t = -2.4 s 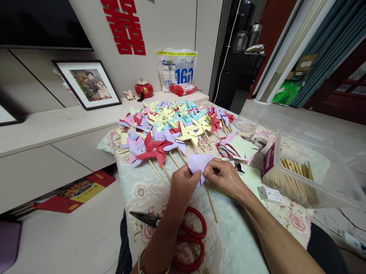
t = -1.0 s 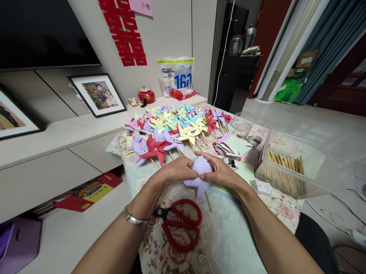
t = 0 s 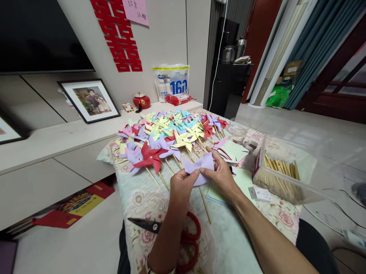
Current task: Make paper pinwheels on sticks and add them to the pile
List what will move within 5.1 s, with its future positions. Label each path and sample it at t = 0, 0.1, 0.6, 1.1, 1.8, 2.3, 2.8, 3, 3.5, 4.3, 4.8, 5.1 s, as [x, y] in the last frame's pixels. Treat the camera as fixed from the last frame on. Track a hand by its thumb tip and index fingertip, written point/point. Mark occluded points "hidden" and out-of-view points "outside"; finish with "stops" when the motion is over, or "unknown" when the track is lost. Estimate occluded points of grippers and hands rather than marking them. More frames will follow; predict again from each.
purple paper pinwheel: [200, 169] [198, 169] [189, 173] [187, 173] [186, 173] [189, 171] [189, 172] [190, 172] [190, 173] [190, 173] [195, 182] [197, 184]
left hand: [202, 169]/[200, 167] [199, 170]/[197, 168] [189, 170]/[189, 168] [187, 171]/[187, 170] [189, 172]/[189, 170] [192, 174]/[192, 172] [192, 174]/[193, 171] [193, 174]/[193, 172] [194, 176]/[193, 177] [194, 176]/[194, 177] [196, 182]/[197, 183] [195, 186]/[194, 189]
right hand: [199, 169]/[204, 148] [198, 171]/[201, 150] [199, 170]/[198, 158] [196, 178]/[191, 181] [196, 180]/[193, 184] [195, 179]/[200, 182] [195, 179]/[197, 182] [197, 178]/[198, 183] [199, 178]/[199, 183] [196, 178]/[199, 183] [198, 175]/[195, 158] [197, 186]/[191, 165]

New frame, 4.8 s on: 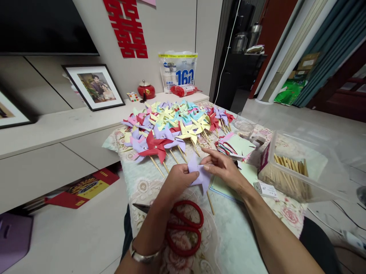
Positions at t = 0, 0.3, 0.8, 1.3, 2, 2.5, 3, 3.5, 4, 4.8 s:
purple paper pinwheel: [200, 174] [201, 175] [203, 175] [203, 166] [200, 165] [193, 166] [189, 164] [193, 165] [195, 167] [196, 167]
left hand: [202, 173]/[202, 174] [200, 177]/[199, 180] [200, 177]/[204, 175] [201, 157]/[195, 154] [203, 164]/[201, 161] [194, 163]/[193, 164] [193, 163]/[193, 161] [198, 166]/[196, 162] [200, 168]/[200, 165] [199, 168]/[199, 166]
right hand: [204, 166]/[201, 149] [202, 177]/[196, 157] [205, 178]/[195, 159] [206, 169]/[204, 147] [203, 166]/[202, 154] [203, 166]/[200, 155] [201, 173]/[198, 172] [201, 171]/[201, 173] [202, 171]/[203, 173] [204, 171]/[205, 174]

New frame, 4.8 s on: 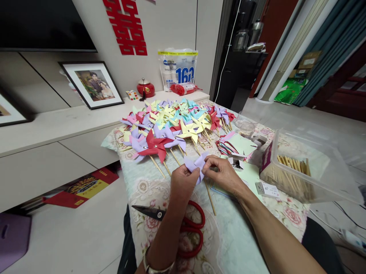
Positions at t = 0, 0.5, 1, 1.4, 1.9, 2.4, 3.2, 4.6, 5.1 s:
right hand: [205, 171]/[206, 174] [205, 171]/[206, 174] [206, 171]/[206, 174] [206, 171]/[206, 174] [206, 172]/[206, 174] [207, 172]/[206, 174] [205, 169]/[207, 173] [236, 163]/[233, 164] [236, 164]/[231, 166]

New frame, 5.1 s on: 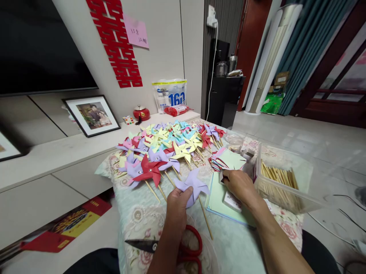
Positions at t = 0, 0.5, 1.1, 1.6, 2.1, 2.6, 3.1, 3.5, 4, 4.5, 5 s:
purple paper pinwheel: [192, 186] [202, 178] [205, 184] [204, 180] [204, 181] [202, 182] [203, 182] [202, 183] [203, 183] [201, 181] [206, 182]
left hand: [196, 186]/[193, 187] [205, 178]/[203, 177] [207, 182]/[208, 181] [205, 179]/[209, 183] [206, 179]/[208, 180] [206, 180]/[206, 180] [206, 182]/[206, 181] [206, 182]/[206, 181] [206, 181]/[206, 180] [206, 181]/[204, 179] [210, 181]/[212, 179]
right hand: [228, 180]/[225, 182] [228, 179]/[225, 182] [228, 178]/[227, 182] [230, 173]/[230, 177] [228, 172]/[230, 177] [230, 173]/[230, 178] [226, 174]/[227, 178] [227, 174]/[226, 179] [229, 175]/[229, 180] [229, 172]/[230, 177] [213, 179]/[214, 185]

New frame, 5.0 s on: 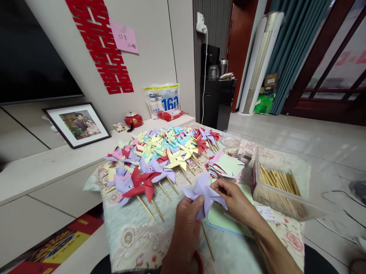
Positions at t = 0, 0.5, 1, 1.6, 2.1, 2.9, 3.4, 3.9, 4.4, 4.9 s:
purple paper pinwheel: [204, 194] [201, 193] [199, 192] [194, 191] [196, 192] [196, 192] [197, 193] [196, 193] [197, 193] [199, 194]
left hand: [207, 195]/[210, 191] [200, 194]/[199, 198] [200, 199]/[197, 199] [198, 191]/[197, 185] [201, 193]/[200, 184] [201, 195]/[201, 190] [201, 196]/[201, 193] [200, 196]/[201, 192] [203, 196]/[202, 193] [204, 197]/[204, 197]
right hand: [211, 190]/[212, 196] [208, 189]/[210, 196] [212, 187]/[216, 196] [207, 193]/[207, 199] [202, 194]/[203, 200] [203, 192]/[205, 200] [204, 192]/[205, 200] [203, 192]/[204, 199] [203, 193]/[205, 199] [203, 194]/[208, 196]

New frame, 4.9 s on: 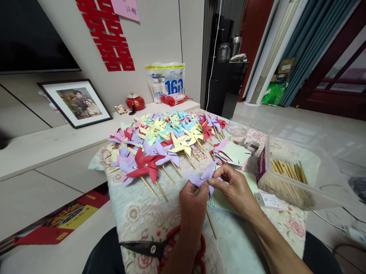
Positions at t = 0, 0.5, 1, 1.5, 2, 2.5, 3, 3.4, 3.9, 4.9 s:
purple paper pinwheel: [205, 179] [205, 179] [206, 180] [207, 180] [207, 180] [207, 181] [206, 180] [208, 182] [210, 183] [230, 168]
left hand: [210, 182]/[209, 182] [208, 182]/[207, 179] [209, 183]/[208, 180] [211, 183]/[209, 178] [211, 182]/[209, 178] [212, 181]/[210, 176] [212, 180]/[208, 172] [216, 182]/[214, 177] [215, 182]/[213, 182] [195, 182]/[194, 178]
right hand: [208, 179]/[214, 181] [209, 179]/[215, 181] [211, 180]/[216, 182] [212, 180]/[216, 183] [212, 179]/[216, 181] [211, 180]/[217, 179] [210, 179]/[211, 160] [212, 182]/[210, 162] [213, 183]/[209, 168] [231, 168]/[230, 167]

